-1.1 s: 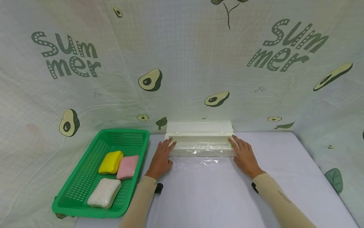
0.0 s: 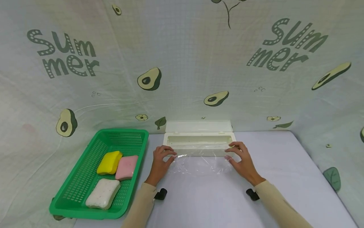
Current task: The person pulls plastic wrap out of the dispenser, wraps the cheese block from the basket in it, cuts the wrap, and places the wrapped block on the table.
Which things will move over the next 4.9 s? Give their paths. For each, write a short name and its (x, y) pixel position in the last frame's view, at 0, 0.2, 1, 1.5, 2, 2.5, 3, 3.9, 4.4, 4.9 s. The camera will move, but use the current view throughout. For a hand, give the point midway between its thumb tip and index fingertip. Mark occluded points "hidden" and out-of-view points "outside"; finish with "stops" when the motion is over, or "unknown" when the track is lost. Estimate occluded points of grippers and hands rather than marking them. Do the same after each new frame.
left hand: (177, 157) (176, 159) (174, 166) (172, 171) (174, 176) (170, 176) (166, 175) (163, 176) stops
right hand: (228, 157) (229, 160) (233, 162) (234, 168) (235, 173) (243, 175) (249, 176) (253, 182) (257, 180) (259, 179)

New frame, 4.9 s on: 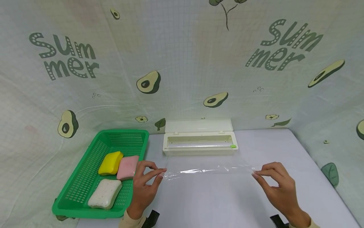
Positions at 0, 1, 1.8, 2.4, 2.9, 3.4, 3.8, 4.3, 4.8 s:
clear plastic wrap sheet: (205, 163) (206, 164) (206, 165) (206, 167) (206, 168) (205, 170) (206, 171) (207, 173) (207, 175)
left hand: (164, 174) (163, 176) (161, 178) (159, 181) (157, 184) (155, 187) (155, 189) (154, 192) (153, 194)
right hand: (258, 176) (264, 178) (266, 179) (270, 184) (273, 187) (275, 189) (278, 193) (281, 195) (286, 198)

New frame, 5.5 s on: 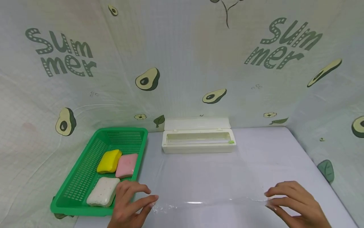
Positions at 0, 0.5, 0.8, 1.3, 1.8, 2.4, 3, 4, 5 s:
clear plastic wrap sheet: (205, 179) (202, 183) (201, 181) (200, 181) (200, 185) stops
pink cheese block: (126, 165) (126, 165) (126, 165) (126, 165) (126, 165) (126, 165) (128, 165) (127, 155) (171, 169)
left hand: (155, 205) (166, 215) (167, 218) (166, 224) (164, 215) (126, 165) (130, 168) (124, 156) (170, 171)
right hand: (272, 211) (248, 217) (242, 218) (242, 224) stops

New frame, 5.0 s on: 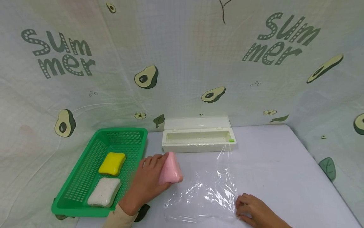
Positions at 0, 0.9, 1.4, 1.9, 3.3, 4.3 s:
clear plastic wrap sheet: (201, 184) (201, 184) (201, 184) (201, 182) (202, 178) (201, 175)
pink cheese block: (170, 168) (201, 190) (203, 191) (201, 191) (201, 191) (200, 187)
left hand: (170, 170) (206, 193) (204, 193) (177, 221) (174, 201) (197, 196)

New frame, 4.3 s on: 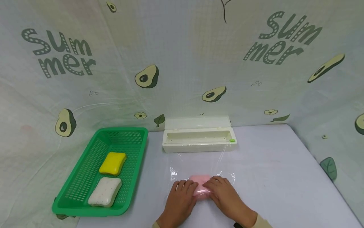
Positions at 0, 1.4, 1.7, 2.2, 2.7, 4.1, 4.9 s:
clear plastic wrap sheet: (201, 175) (198, 164) (198, 163) (198, 160) stops
pink cheese block: (200, 187) (198, 165) (198, 163) (198, 160) (200, 159) (200, 156) (200, 156)
left hand: (198, 196) (198, 169) (199, 166) (198, 163) (198, 163) (225, 147) (235, 142)
right hand: (207, 193) (202, 164) (203, 163) (203, 162) (223, 147) (232, 144) (234, 144)

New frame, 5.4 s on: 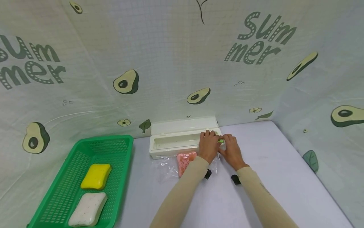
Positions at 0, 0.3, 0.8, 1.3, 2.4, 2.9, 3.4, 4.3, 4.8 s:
small green slide cutter: (221, 141) (222, 140) (221, 142) (221, 141) (214, 142) (196, 143) (186, 145) (153, 149) (149, 150)
left hand: (223, 141) (224, 140) (221, 141) (224, 141) (216, 143) (199, 145) (189, 146) (155, 150) (152, 150)

